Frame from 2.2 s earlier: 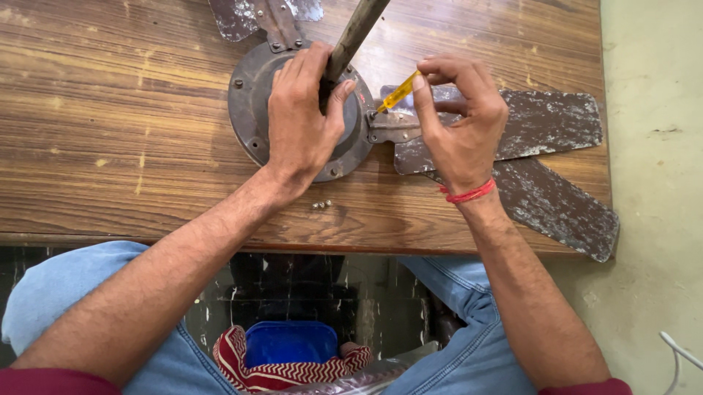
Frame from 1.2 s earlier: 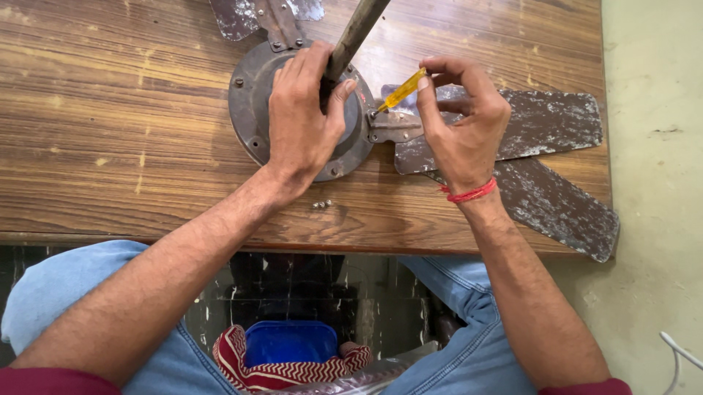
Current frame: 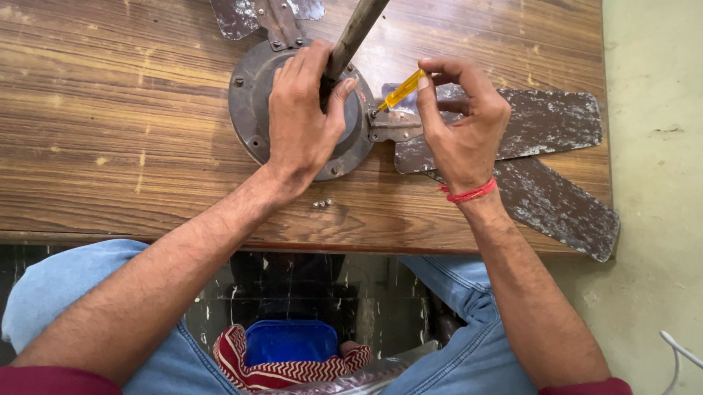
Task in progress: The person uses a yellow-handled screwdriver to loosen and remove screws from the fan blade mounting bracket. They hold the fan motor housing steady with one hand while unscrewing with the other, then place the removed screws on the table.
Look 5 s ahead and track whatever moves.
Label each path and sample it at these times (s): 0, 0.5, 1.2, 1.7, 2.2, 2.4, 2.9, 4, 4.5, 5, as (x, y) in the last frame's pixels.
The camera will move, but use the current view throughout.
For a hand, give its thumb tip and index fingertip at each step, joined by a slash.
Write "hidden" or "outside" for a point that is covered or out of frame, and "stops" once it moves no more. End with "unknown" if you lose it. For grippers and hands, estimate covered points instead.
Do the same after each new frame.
yellow-handled screwdriver: (401, 91) (402, 91) (401, 90) (402, 90) (400, 91) (401, 89) (401, 90) (396, 95) (404, 90) (416, 112)
right hand: (423, 78)/(421, 66) (424, 77)/(422, 63) (425, 76)/(423, 62) (425, 76)/(423, 62) (419, 75)/(420, 65) (424, 77)/(422, 61) (422, 78)/(422, 63) (409, 81)/(417, 68) (427, 77)/(431, 60) (402, 105)/(393, 102)

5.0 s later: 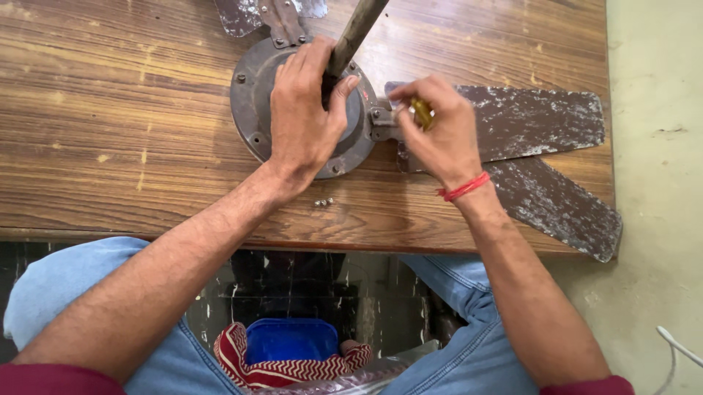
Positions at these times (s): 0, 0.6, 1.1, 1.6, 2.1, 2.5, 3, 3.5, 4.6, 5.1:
yellow-handled screwdriver: (421, 112) hidden hidden (394, 138) (364, 189) hidden hidden hidden (426, 147) (420, 131)
ceiling fan motor housing with downrod: (303, 108) (301, 108) (302, 108) (300, 108) (299, 107) (299, 106) (300, 106) (300, 106) (310, 106) (318, 114)
brown fan blade with peeling paint: (505, 123) (505, 123) (505, 123) (505, 123) (505, 123) (505, 123) (505, 123) (505, 123) (551, 125) (568, 128)
small metal screw: (376, 113) (373, 114) (374, 112) (361, 148) (349, 178) (340, 201) stops
left hand: (355, 78)/(337, 57) (353, 78)/(338, 55) (354, 78)/(339, 58) (350, 78)/(336, 53) (350, 77)/(334, 53) (351, 77)/(335, 52) (350, 77)/(332, 50) (350, 77)/(334, 52) (352, 78)/(340, 57) (351, 80)/(337, 74)
right hand: (406, 105)/(397, 101) (376, 118)/(376, 107) (379, 116)/(383, 107) (372, 155)/(365, 148) (350, 217)/(346, 202) (343, 211)/(349, 197) (344, 206)/(346, 190) (339, 205)/(349, 193) (413, 166)/(410, 118) (405, 131)/(405, 112)

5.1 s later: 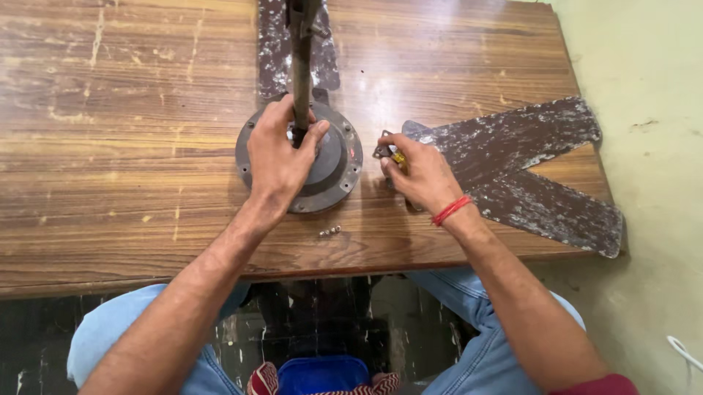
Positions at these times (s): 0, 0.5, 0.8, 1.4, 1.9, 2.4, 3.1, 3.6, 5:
yellow-handled screwdriver: (398, 158) (395, 152) (393, 150) (395, 146) (396, 134) (381, 140) (380, 141) (372, 141) (372, 137)
ceiling fan motor housing with downrod: (299, 156) (298, 155) (297, 156) (301, 155) (301, 154) (300, 153) (301, 153) (299, 151) (301, 141)
brown fan blade with peeling paint: (503, 142) (491, 151) stops
left hand: (324, 124)/(310, 122) (315, 132)/(308, 120) (307, 135)/(309, 128) (337, 123)/(323, 137) (335, 131)/(320, 138) (345, 128)/(327, 133) (346, 129)/(328, 136) (345, 135)/(327, 133) (352, 172)/(321, 112)
right hand: (383, 160)/(382, 143) (389, 152)/(381, 126) (387, 140)/(389, 123) (397, 128)/(405, 109) (399, 129)/(401, 106) (387, 137)/(384, 125) (385, 137)/(382, 126) (376, 136)/(371, 119) (381, 136)/(381, 120)

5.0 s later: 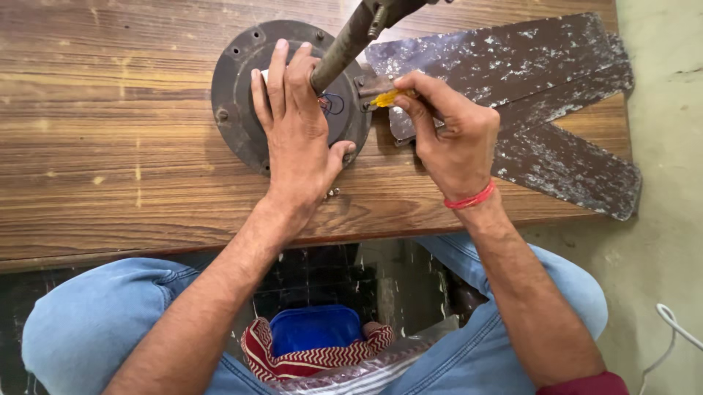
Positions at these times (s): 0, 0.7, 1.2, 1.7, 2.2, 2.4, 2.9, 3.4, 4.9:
right hand: (398, 96)/(401, 75) (387, 110)/(381, 89) (389, 100)/(403, 67) (390, 102)/(400, 87) (393, 104)/(387, 87) (387, 107)/(381, 87) (400, 94)/(406, 75) (396, 96)/(400, 80) (404, 93)/(407, 80)

